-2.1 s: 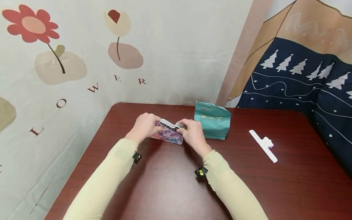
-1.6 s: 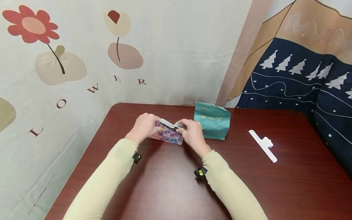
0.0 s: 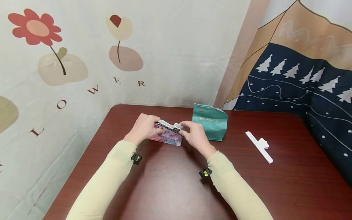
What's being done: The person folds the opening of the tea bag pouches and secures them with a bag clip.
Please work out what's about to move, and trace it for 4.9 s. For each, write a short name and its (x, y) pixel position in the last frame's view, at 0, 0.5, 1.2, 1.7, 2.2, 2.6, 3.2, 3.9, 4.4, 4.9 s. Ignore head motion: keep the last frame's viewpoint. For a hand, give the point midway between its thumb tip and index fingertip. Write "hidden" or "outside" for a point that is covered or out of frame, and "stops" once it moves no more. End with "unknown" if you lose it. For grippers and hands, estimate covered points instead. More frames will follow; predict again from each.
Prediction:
purple patterned tea pouch: (164, 135) (165, 136) (158, 130) stops
left hand: (157, 129) (161, 125) (176, 118) (186, 115) (194, 112) (200, 111) (205, 111) (207, 111) (209, 111) (212, 110)
right hand: (174, 128) (182, 131) (197, 130) (207, 129) (215, 126) (221, 122) (225, 117) (219, 115) stops

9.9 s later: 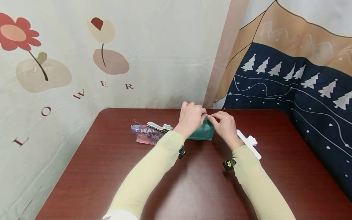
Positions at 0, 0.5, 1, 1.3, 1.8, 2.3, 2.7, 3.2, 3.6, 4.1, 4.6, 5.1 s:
right hand: (204, 116) (207, 116) (207, 116) (206, 116) (206, 116) (207, 117) (209, 118) (213, 120) (217, 123) (221, 126) (226, 128) (232, 129)

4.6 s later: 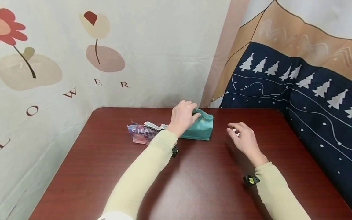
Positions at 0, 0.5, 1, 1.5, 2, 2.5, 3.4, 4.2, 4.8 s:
pale lavender bag clip: (237, 133) (237, 133) (237, 133) (237, 133) (247, 142) (246, 142) (248, 143) (246, 140) (245, 136)
right hand: (224, 127) (231, 128) (239, 131) (244, 134) (245, 137) (245, 139) (244, 139) (240, 136) (239, 134)

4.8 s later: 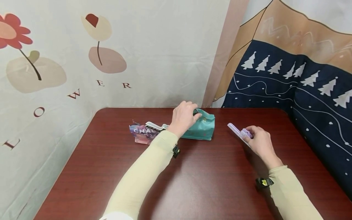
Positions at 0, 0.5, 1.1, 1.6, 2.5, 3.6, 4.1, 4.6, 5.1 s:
pale lavender bag clip: (243, 136) (240, 133) (237, 130) (232, 126) (227, 124) (225, 122) (224, 122) (222, 121) (220, 120)
right hand: (241, 134) (240, 132) (236, 128) (232, 124) (227, 123) (225, 121) (224, 121) (222, 120) (220, 119)

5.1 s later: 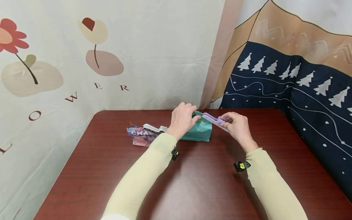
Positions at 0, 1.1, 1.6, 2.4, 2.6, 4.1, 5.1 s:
pale lavender bag clip: (217, 121) (213, 119) (212, 119) (211, 118) (210, 118) (208, 116) (205, 115)
left hand: (194, 114) (192, 114) (193, 115) (191, 113) (190, 113) (188, 111) (188, 111)
right hand: (217, 120) (213, 118) (212, 118) (211, 117) (211, 117) (209, 115) (206, 114)

